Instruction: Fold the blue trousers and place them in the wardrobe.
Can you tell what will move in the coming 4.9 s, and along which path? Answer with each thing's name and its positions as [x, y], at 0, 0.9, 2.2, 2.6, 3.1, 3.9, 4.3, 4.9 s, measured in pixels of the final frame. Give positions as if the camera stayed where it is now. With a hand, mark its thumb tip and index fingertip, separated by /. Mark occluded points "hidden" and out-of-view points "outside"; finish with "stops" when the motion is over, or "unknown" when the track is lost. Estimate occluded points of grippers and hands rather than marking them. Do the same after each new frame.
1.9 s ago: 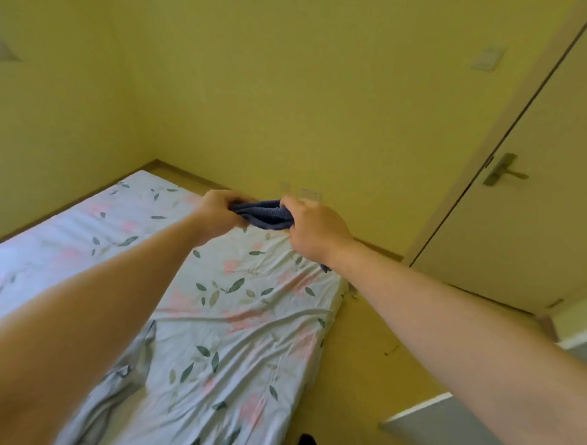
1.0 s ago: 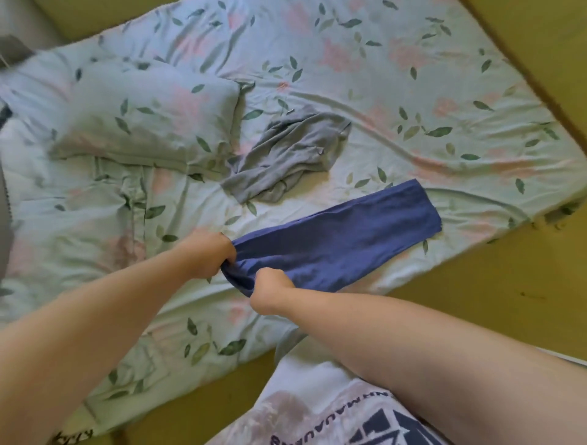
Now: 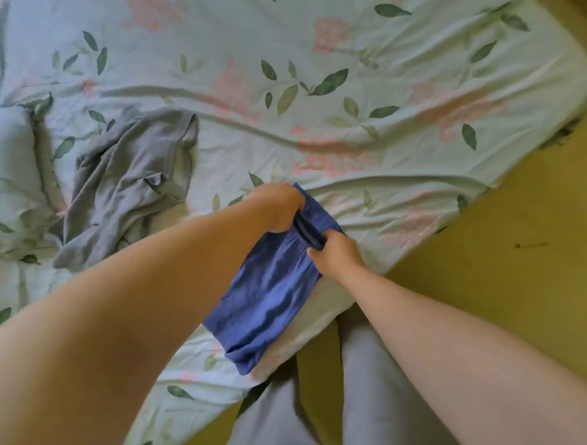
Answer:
blue trousers: [266, 289] [295, 257] [265, 265] [267, 264] [263, 264] [265, 262] [261, 266] [344, 371]
left hand: [278, 213]/[288, 216] [326, 183]/[329, 181] [228, 276]/[215, 278] [240, 272]/[234, 275] [240, 265]/[242, 264] [240, 269]/[239, 268] [243, 274]/[240, 269] [360, 381]/[350, 366]
right hand: [310, 247]/[318, 251] [349, 215]/[358, 213] [288, 343]/[293, 338] [277, 318]/[278, 322] [270, 325]/[272, 320] [288, 349]/[288, 346] [244, 334]/[273, 302] [353, 409]/[364, 388]

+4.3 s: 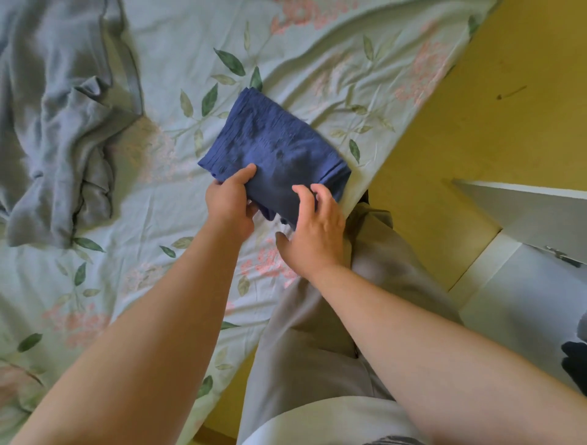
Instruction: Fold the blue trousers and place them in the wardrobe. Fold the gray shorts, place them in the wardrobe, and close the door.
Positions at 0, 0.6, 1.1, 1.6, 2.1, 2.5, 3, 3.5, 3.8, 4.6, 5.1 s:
blue trousers: [273, 156] [542, 172] hidden hidden hidden hidden hidden hidden hidden hidden hidden
left hand: [256, 171]/[248, 171] [549, 111]/[504, 125] unknown
right hand: [278, 236]/[300, 191] [469, 216]/[477, 189] unknown

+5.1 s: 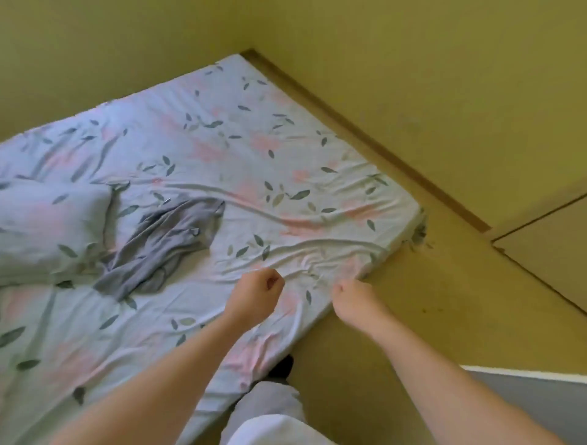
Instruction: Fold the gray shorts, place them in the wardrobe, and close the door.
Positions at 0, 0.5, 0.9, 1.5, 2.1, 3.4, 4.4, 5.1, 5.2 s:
gray shorts: [163, 243] [163, 243] [169, 233] [237, 224] [324, 226] [309, 165] [325, 191] [336, 227] [334, 226]
left hand: [278, 281]/[279, 289] [185, 275]/[184, 273] [181, 253]/[185, 251] [219, 190]/[217, 190] [278, 161]/[263, 141] [270, 32]/[297, 33] [339, 157]/[376, 122] [237, 206]/[248, 194] [227, 198]/[240, 191]
right hand: [335, 285]/[336, 301] [237, 276]/[238, 290] [247, 274]/[248, 289] [228, 265]/[260, 236] [312, 189]/[318, 191] [316, 185]/[314, 159] [397, 139]/[402, 117] [433, 136]/[400, 146] [428, 144]/[398, 165]

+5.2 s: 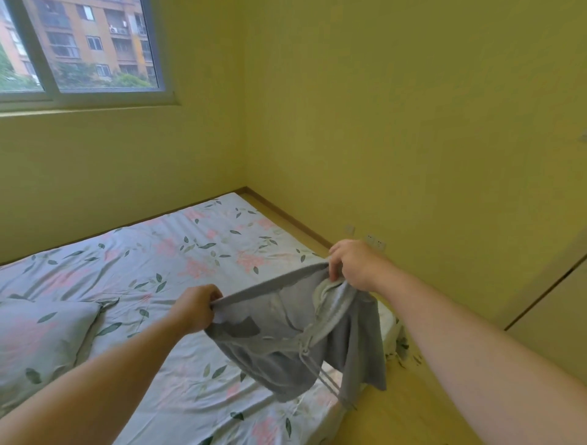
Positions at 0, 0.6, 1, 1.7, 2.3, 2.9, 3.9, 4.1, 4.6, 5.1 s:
gray shorts: [298, 332] [295, 310] [307, 309] [333, 314] [332, 301] [336, 283] [348, 283] [348, 271] [337, 290] [346, 295]
left hand: [210, 310]/[221, 304] [203, 237]/[221, 236] [217, 239]/[242, 242] [241, 236]/[262, 249] [265, 241]/[273, 246] [359, 204]/[376, 194] [362, 226]/[358, 213] [361, 219]/[352, 206] [349, 224]/[344, 212] [356, 240]/[350, 228]
right hand: [354, 266]/[335, 281] [396, 274]/[386, 281] [426, 272]/[422, 277] [465, 273]/[447, 272] [415, 285]/[413, 251] [402, 206]/[396, 201] [403, 250]/[408, 257] [391, 276]/[401, 251] [390, 284]/[389, 296] [381, 252]/[377, 262]

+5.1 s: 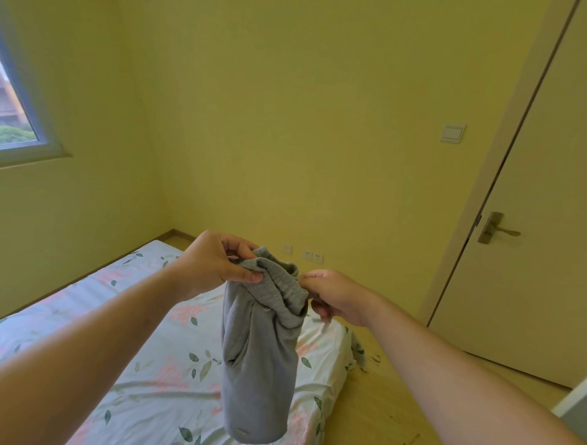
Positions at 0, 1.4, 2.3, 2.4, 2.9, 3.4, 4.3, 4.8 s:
gray shorts: [263, 341] [259, 428] [254, 439] [259, 440] [246, 398] [228, 388] [245, 367] [273, 376]
left hand: [259, 281]/[252, 269] [254, 390]/[258, 386] [242, 386]/[230, 379] [241, 385]/[228, 377] [235, 360]/[223, 350] [235, 339]/[229, 329] [203, 312]/[196, 303] [217, 324]/[206, 313]
right hand: [293, 283]/[291, 294] [288, 401]/[276, 405] [287, 418]/[288, 422] [298, 428]/[288, 430] [291, 366]/[284, 360] [240, 412]/[262, 404] [288, 339]/[291, 336] [277, 328]/[276, 319]

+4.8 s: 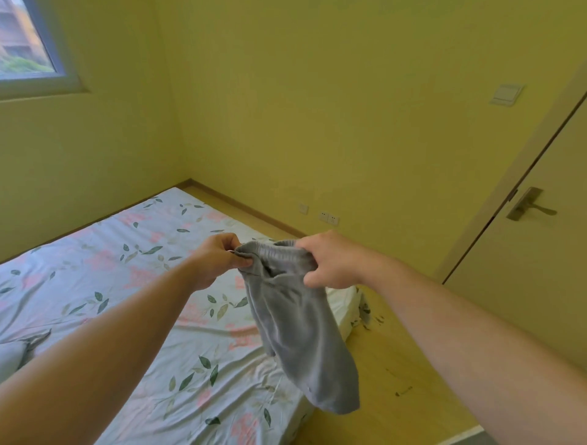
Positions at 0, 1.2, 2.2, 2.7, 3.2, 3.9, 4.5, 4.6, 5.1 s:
gray shorts: [298, 321] [295, 310] [286, 310] [255, 380] [256, 386] [257, 382] [267, 385] [267, 386] [271, 394]
left hand: [247, 268]/[237, 256] [269, 260]/[275, 254] [244, 327]/[268, 313] outside outside/[257, 440] [300, 398]/[293, 391] [307, 416]/[312, 405] [309, 419]/[313, 408] [289, 370]/[292, 363]
right hand: [310, 277]/[310, 267] [327, 281]/[331, 263] [296, 340]/[291, 335] outside [296, 396]/[294, 398] [296, 356]/[302, 362] [316, 362]/[317, 362] [311, 366]/[318, 365] [317, 370]/[319, 366]

